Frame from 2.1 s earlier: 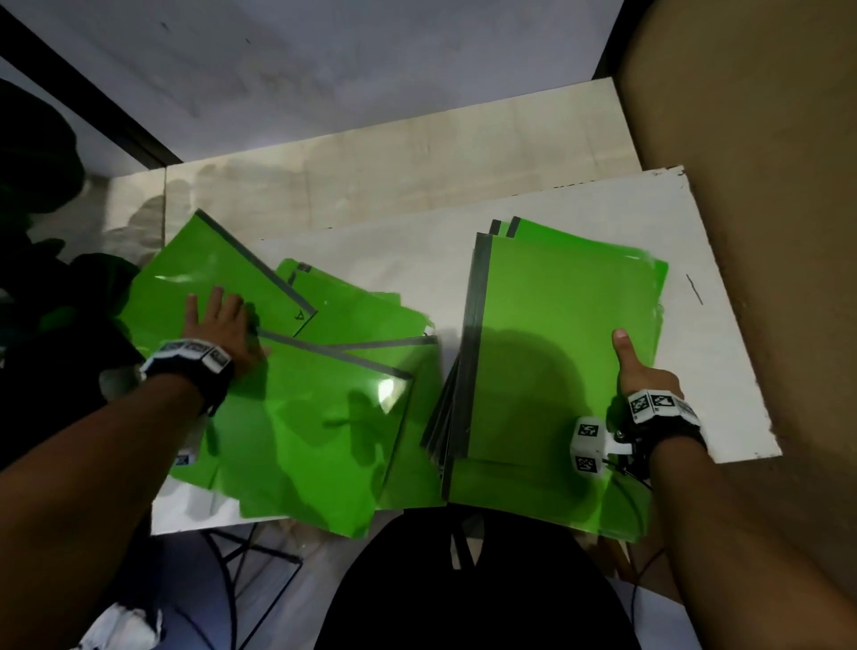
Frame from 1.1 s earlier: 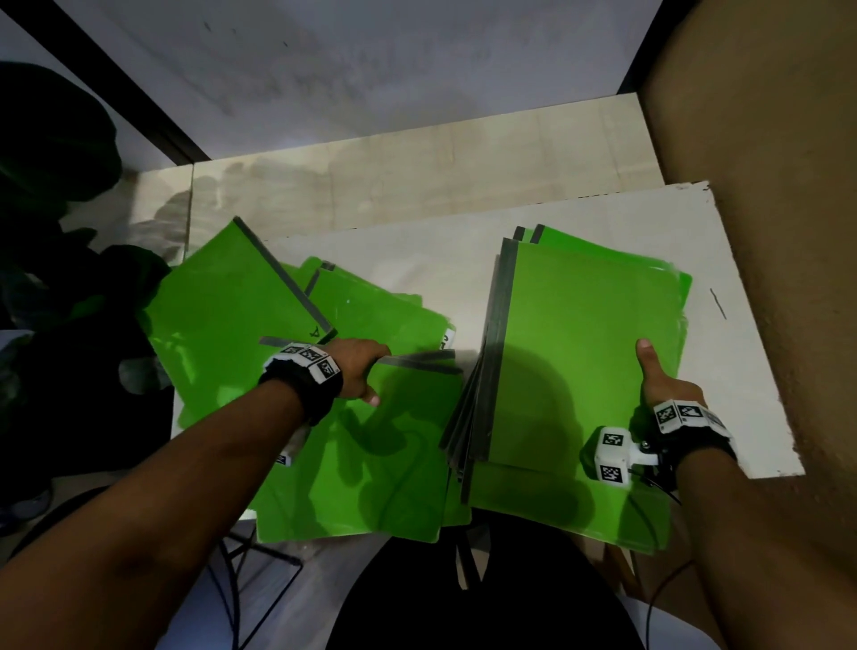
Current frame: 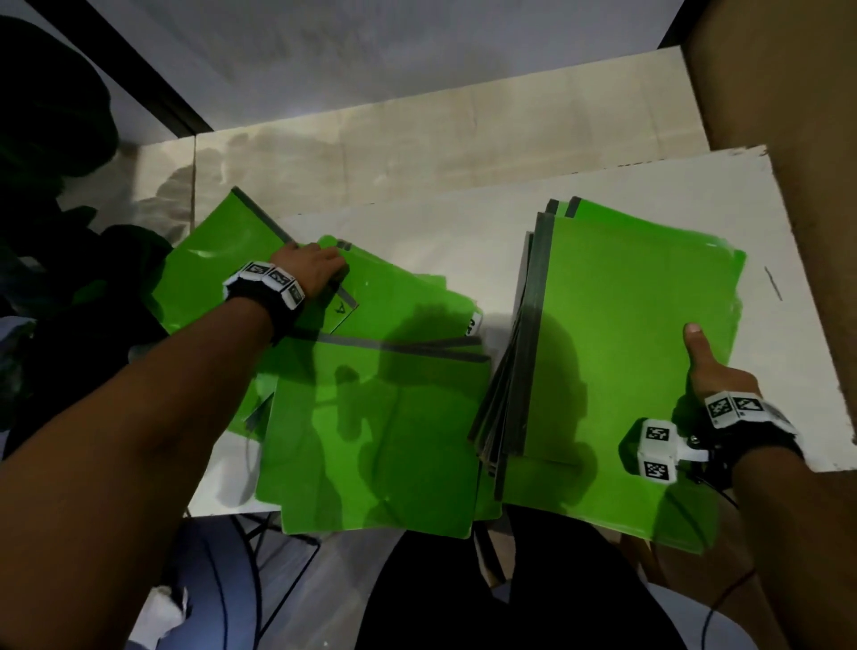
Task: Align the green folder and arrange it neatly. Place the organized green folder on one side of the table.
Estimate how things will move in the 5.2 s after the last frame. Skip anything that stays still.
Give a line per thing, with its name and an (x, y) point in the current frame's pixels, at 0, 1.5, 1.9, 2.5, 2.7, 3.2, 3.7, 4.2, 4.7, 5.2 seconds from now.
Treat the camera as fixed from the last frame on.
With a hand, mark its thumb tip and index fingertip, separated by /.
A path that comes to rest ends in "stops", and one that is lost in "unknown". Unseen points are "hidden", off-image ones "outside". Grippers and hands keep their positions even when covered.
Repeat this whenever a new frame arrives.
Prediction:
stack of green folders: (619, 373) (621, 373) (621, 371) (631, 382) (620, 373) (589, 374) (563, 363) stops
green folder marked A: (238, 271) (370, 454) (375, 464) (569, 338) (686, 427) (644, 420) (551, 401) (530, 395) (530, 405) (542, 414)
plain green folder with grey spine: (375, 436) (375, 436) (375, 436) (506, 257) (588, 353) hidden hidden hidden hidden hidden
green folder labelled SECURITY: (399, 306) (399, 306) (399, 306) (399, 306) (399, 306) (378, 352) (358, 368) (342, 376) (341, 372) (327, 257)
left hand: (329, 278)/(337, 268) (396, 403)/(402, 330) (394, 408)/(389, 358) (410, 245)/(417, 219) (537, 309)/(488, 287) (444, 309)/(414, 287) (344, 354)/(277, 324) (328, 364)/(261, 361) (294, 342)/(269, 349) (264, 242)/(255, 241)
right hand: (686, 322)/(687, 391) (692, 321)/(700, 386) (692, 322)/(697, 390) (707, 324)/(695, 382) (703, 329)/(694, 375) (653, 325)/(670, 375) (613, 319)/(628, 383) stops

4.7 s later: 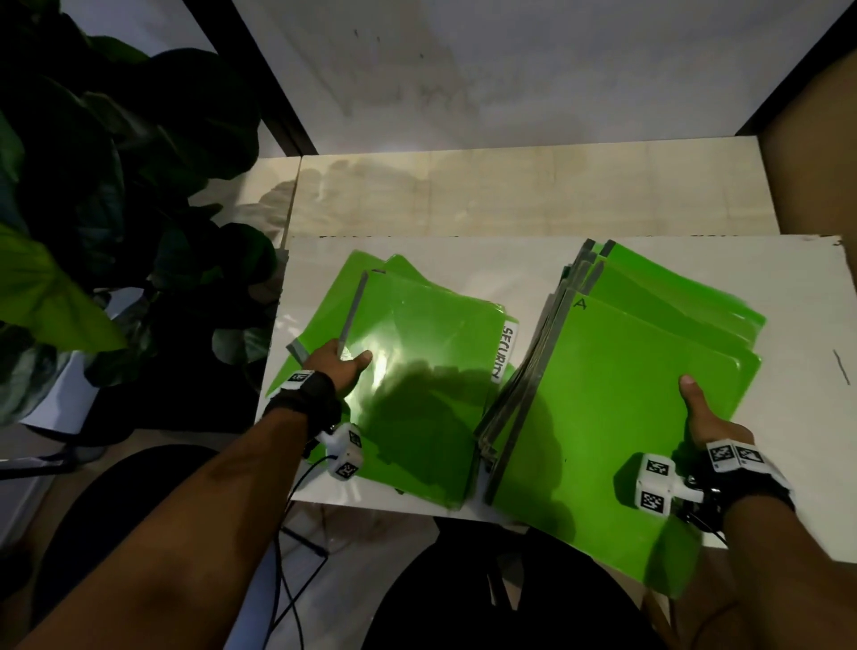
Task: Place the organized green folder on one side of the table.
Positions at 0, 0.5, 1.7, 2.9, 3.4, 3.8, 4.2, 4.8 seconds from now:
green folder labelled SECURITY: (418, 382) (436, 276) (622, 413) stops
glossy green folder with grey spine: (328, 322) (328, 322) (397, 351) (352, 404) (348, 401) (348, 398) (351, 401) (358, 382)
light green folder with grey spine: (337, 288) (337, 288) (337, 288) (337, 288) (337, 288) (337, 288) (337, 288) (372, 288)
left hand: (371, 349)/(343, 352) (375, 256)/(361, 254) (390, 397)/(348, 426) (381, 396)/(429, 405) (399, 375)/(418, 381) (387, 379)/(418, 396) (425, 382)/(424, 387) (415, 361)/(424, 368)

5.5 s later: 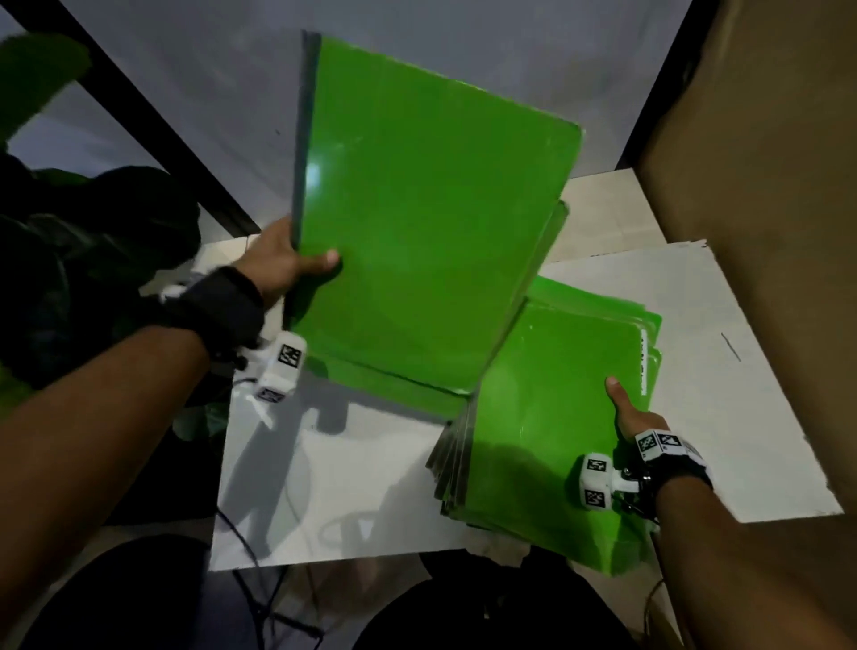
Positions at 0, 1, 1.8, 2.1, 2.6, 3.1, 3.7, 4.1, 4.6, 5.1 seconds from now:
stack of green folders: (556, 422) (553, 411) (468, 314) (470, 307) (464, 321) (464, 319) (458, 322) (469, 328) stops
glossy green folder with grey spine: (428, 214) (551, 420) hidden hidden hidden hidden hidden hidden hidden hidden
left hand: (344, 259)/(338, 240) (483, 367)/(452, 382) (407, 386)/(391, 348) (393, 337)/(325, 271) (346, 291)/(355, 280) (333, 290)/(342, 270) (320, 285)/(272, 219) (370, 288)/(338, 238) (350, 314)/(302, 245) (410, 385)/(352, 312)
right hand: (604, 374)/(619, 431) (590, 394)/(611, 390) (523, 354)/(538, 312) (548, 298)/(544, 276) (581, 240)/(549, 261) (581, 249)/(557, 267) (607, 212)/(583, 203) (591, 188)/(557, 223) (599, 177)/(556, 227) (567, 263)/(564, 245)

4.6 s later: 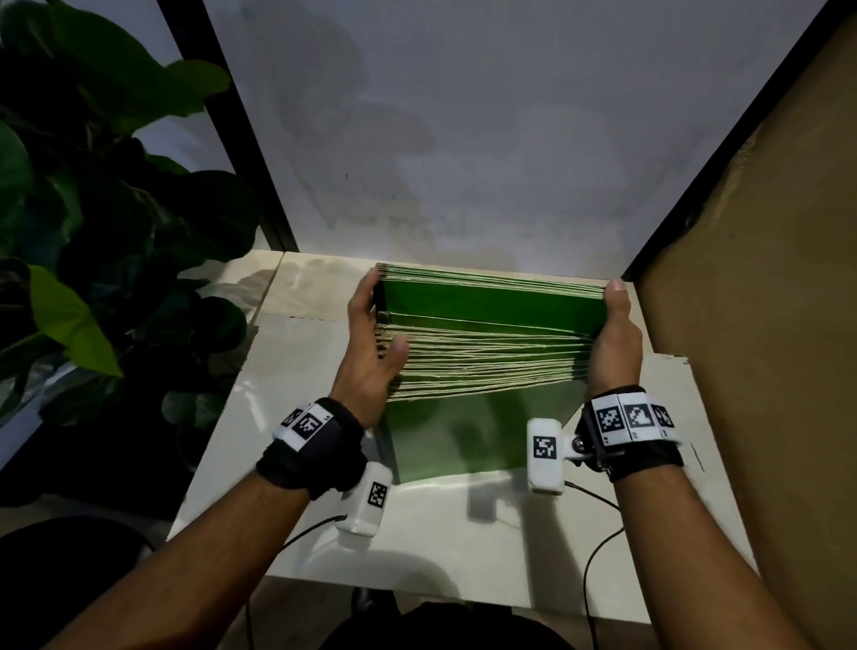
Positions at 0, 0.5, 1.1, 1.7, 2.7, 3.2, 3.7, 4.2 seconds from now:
stack of green folders: (485, 369) (482, 373) (485, 372) (486, 379) (504, 379) (631, 487) (636, 486) (628, 487)
left hand: (410, 332)/(375, 271) (431, 407)/(387, 337) (424, 410)/(383, 320) (426, 409)/(399, 338) (456, 431)/(449, 388) (593, 487)/(551, 480) (596, 484)/(551, 477) (527, 468)/(511, 494)
right hand: (617, 281)/(573, 310) (580, 339)/(576, 327) (579, 347)/(564, 335) (599, 362)/(563, 344) (558, 379)/(576, 364) (679, 452)/(711, 473) (673, 446)/(689, 472) (693, 449)/(716, 460)

